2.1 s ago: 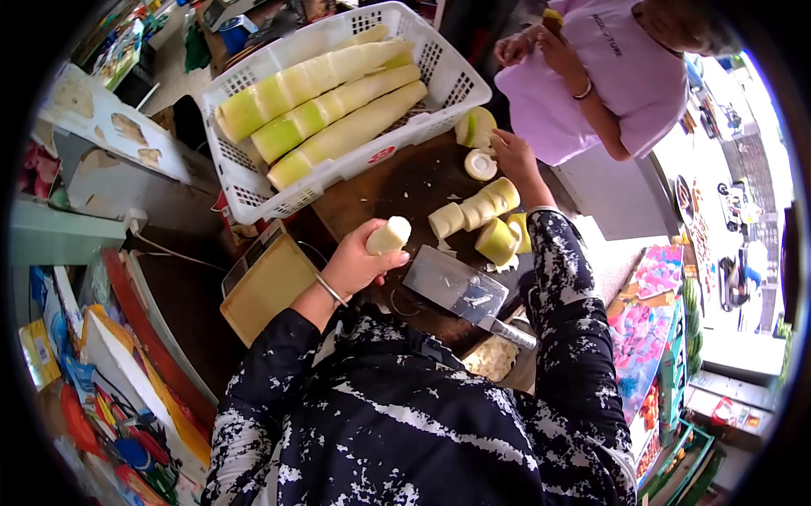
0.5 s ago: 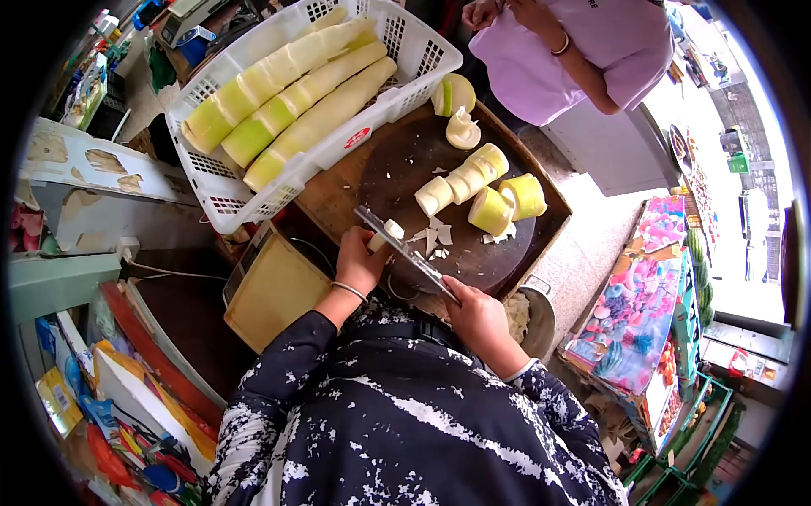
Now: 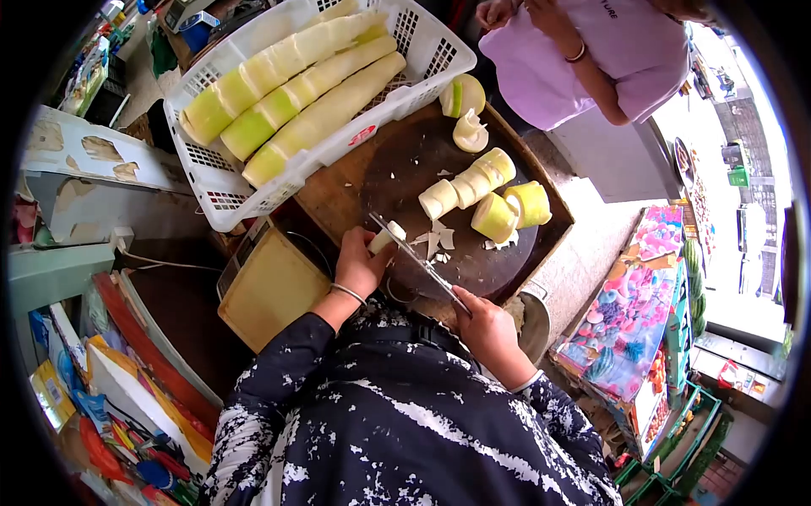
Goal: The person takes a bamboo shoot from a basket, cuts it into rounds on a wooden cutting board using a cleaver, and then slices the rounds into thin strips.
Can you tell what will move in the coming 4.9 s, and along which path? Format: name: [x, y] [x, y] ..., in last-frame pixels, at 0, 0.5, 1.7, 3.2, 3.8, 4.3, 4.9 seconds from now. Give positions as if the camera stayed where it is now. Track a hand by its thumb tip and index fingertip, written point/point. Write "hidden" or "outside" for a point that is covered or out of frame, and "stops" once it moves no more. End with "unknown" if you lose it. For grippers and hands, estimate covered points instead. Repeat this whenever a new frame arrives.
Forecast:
steel cleaver: [413, 257] [408, 238] [499, 273] [410, 223] [411, 243] [383, 232] [441, 232]
pale tapered bamboo shoot piece: [385, 238] [388, 236] [406, 135] [395, 233] [388, 231] [386, 232] [413, 222]
left hand: [391, 244]/[372, 238] [388, 244]/[368, 236] [424, 127]/[409, 126] [398, 235]/[379, 226] [389, 235]/[372, 224] [385, 238]/[370, 230] [420, 233]/[396, 206]
right hand: [456, 306]/[458, 284] [447, 277]/[451, 276] [494, 322]/[494, 312] [432, 260]/[439, 262] [437, 286]/[442, 288] [421, 270]/[430, 274] [462, 277]/[469, 281]

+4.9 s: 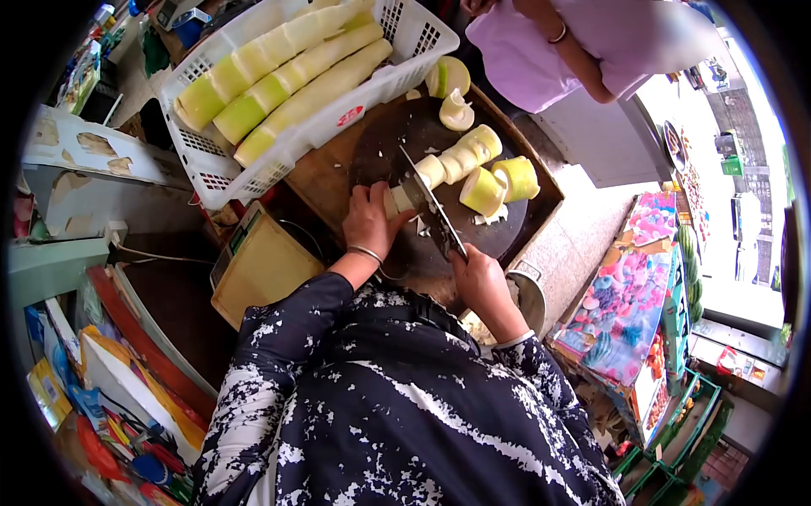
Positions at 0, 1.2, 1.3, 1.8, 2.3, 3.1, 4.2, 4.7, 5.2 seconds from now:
steel cleaver: [428, 202] [462, 265] [454, 263] [459, 279] [531, 351] [527, 265] [396, 180] [397, 198] [392, 201]
pale tapered bamboo shoot piece: [402, 199] [416, 211] [419, 213] [458, 241] hidden hidden hidden hidden hidden
short pale bamboo shoot round: [430, 171] [430, 171] [430, 171] [430, 171] [430, 171] [394, 196] [388, 200] [377, 208] [376, 208]
left hand: [409, 209]/[384, 182] [415, 232]/[410, 187] [418, 233]/[413, 189] [457, 267]/[459, 220] [534, 294]/[542, 283] [403, 195]/[380, 177] [393, 200]/[372, 191] [368, 205]/[355, 201] [374, 203]/[357, 202]
right hand: [452, 250]/[460, 255] [462, 309]/[463, 330] [452, 305]/[451, 324] [457, 320]/[455, 338] [506, 378]/[499, 388] [514, 318]/[503, 318] [417, 227]/[421, 230] [420, 253]/[424, 254] [418, 254]/[424, 258]

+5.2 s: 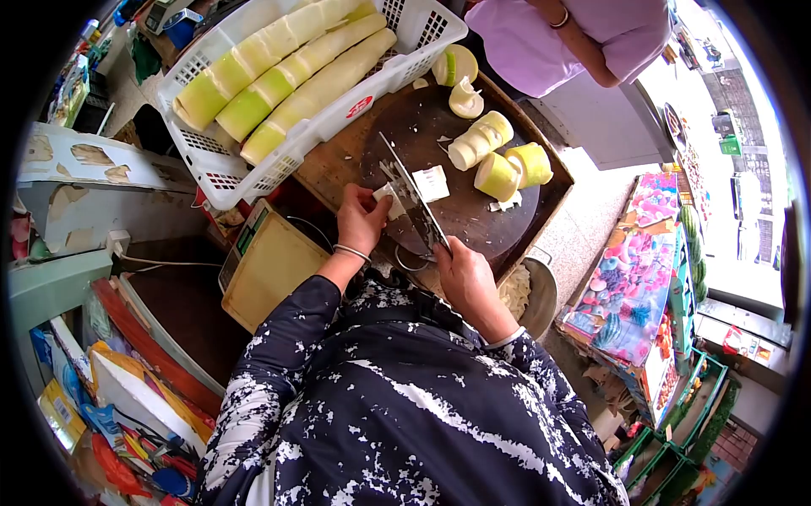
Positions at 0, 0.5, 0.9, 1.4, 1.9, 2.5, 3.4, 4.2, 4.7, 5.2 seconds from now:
steel cleaver: [409, 192] [403, 190] [400, 186] [391, 181] [380, 177] [395, 169] [457, 176] [443, 172] [470, 184] [470, 209]
short pale bamboo shoot round: [390, 200] [388, 200] [387, 201] [383, 204] [382, 205] [382, 207] [432, 181] [422, 184] [425, 186] [412, 191]
left hand: [389, 194]/[371, 194] [386, 195]/[370, 195] [386, 196]/[370, 197] [384, 199]/[369, 198] [382, 200]/[368, 202] [378, 204]/[368, 201] [432, 193]/[421, 168] [425, 187]/[413, 171] [413, 179]/[398, 163] [409, 217]/[389, 170]
right hand: [439, 244]/[444, 249] [435, 241]/[442, 244] [429, 236]/[438, 240] [424, 232]/[430, 234] [417, 226]/[428, 232] [421, 222]/[429, 228] [468, 226]/[468, 229] [461, 222]/[462, 226] [487, 239]/[487, 237] [488, 253]/[487, 265]

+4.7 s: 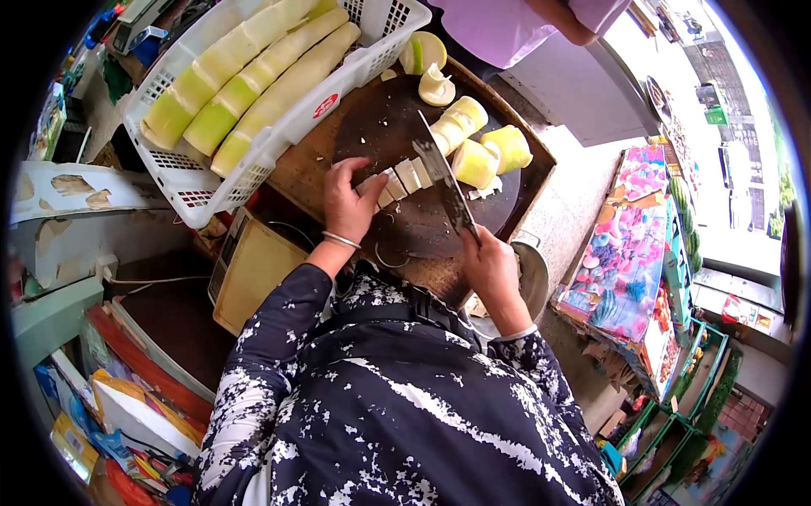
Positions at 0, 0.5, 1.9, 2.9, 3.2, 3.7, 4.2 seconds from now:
steel cleaver: [445, 175] [447, 200] [523, 323] [558, 206] [544, 208] [512, 221] [487, 203]
yellow-green bamboo shoot chunk: [474, 164] [474, 164] [474, 164] [442, 190] [437, 189] [447, 190] [428, 207]
left hand: [385, 175]/[368, 160] [385, 214]/[360, 168] [508, 228]/[508, 215] [442, 192]/[436, 172] [438, 186]/[419, 177] [463, 200]/[442, 166] [426, 223]/[439, 173]
right hand: [466, 230]/[466, 228] [470, 244]/[470, 256] [505, 343]/[499, 348] [539, 258]/[531, 263] [531, 273]/[529, 268] [507, 284]/[510, 267] [496, 281]/[495, 260]

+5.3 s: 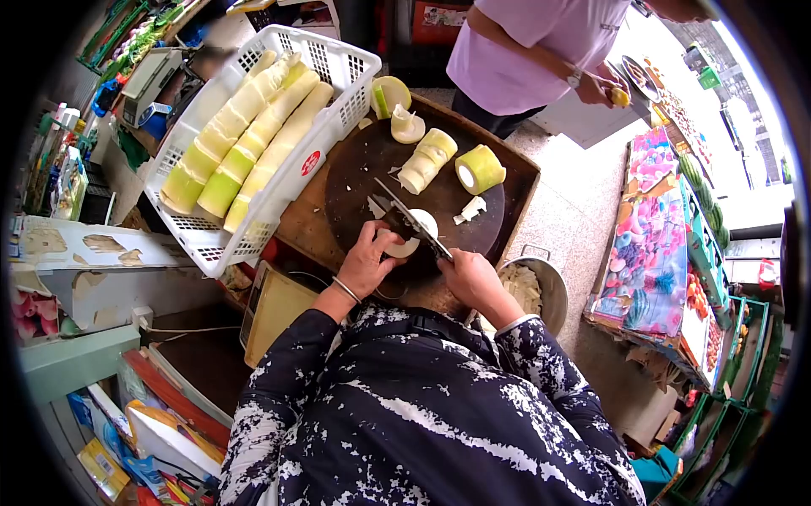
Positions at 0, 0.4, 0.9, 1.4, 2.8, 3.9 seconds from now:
steel cleaver: [408, 219] [426, 215] [421, 214] [381, 204] [366, 202] [357, 212]
yellow-green bamboo shoot chunk: [405, 235] [363, 253] [375, 241] [377, 235] [382, 236] [374, 241]
white half-ring of bamboo shoot: [424, 224] [438, 215] [429, 219] stops
left hand: [400, 259]/[399, 237] [357, 241]/[353, 242] [373, 240]/[354, 230] [382, 232]/[362, 236] [386, 235]/[359, 228] [383, 238]/[358, 235]
right hand: [441, 258]/[449, 261] [446, 258]/[454, 264] [444, 253]/[451, 258] [414, 247]/[425, 250] [405, 243]/[415, 244] [401, 258]/[409, 254]

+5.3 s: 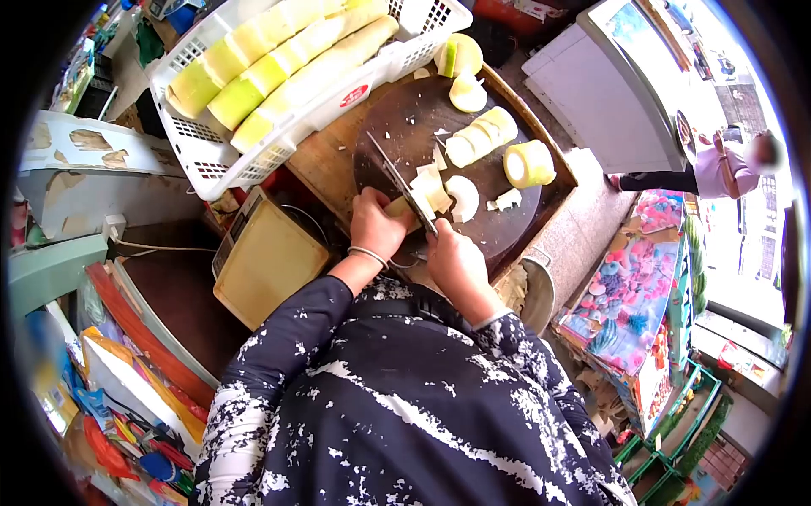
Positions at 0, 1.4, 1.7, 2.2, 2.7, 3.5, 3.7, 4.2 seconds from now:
steel cleaver: [398, 180] [386, 185] [386, 184] [396, 181] [388, 185] [386, 193] [396, 186] [389, 186]
right hand: [430, 233]/[439, 231] [421, 243]/[430, 237] [421, 235]/[430, 235] [425, 233]/[434, 229] [421, 239]/[432, 238] [422, 248]/[435, 248] [424, 241]/[437, 242] [422, 239]/[433, 239]

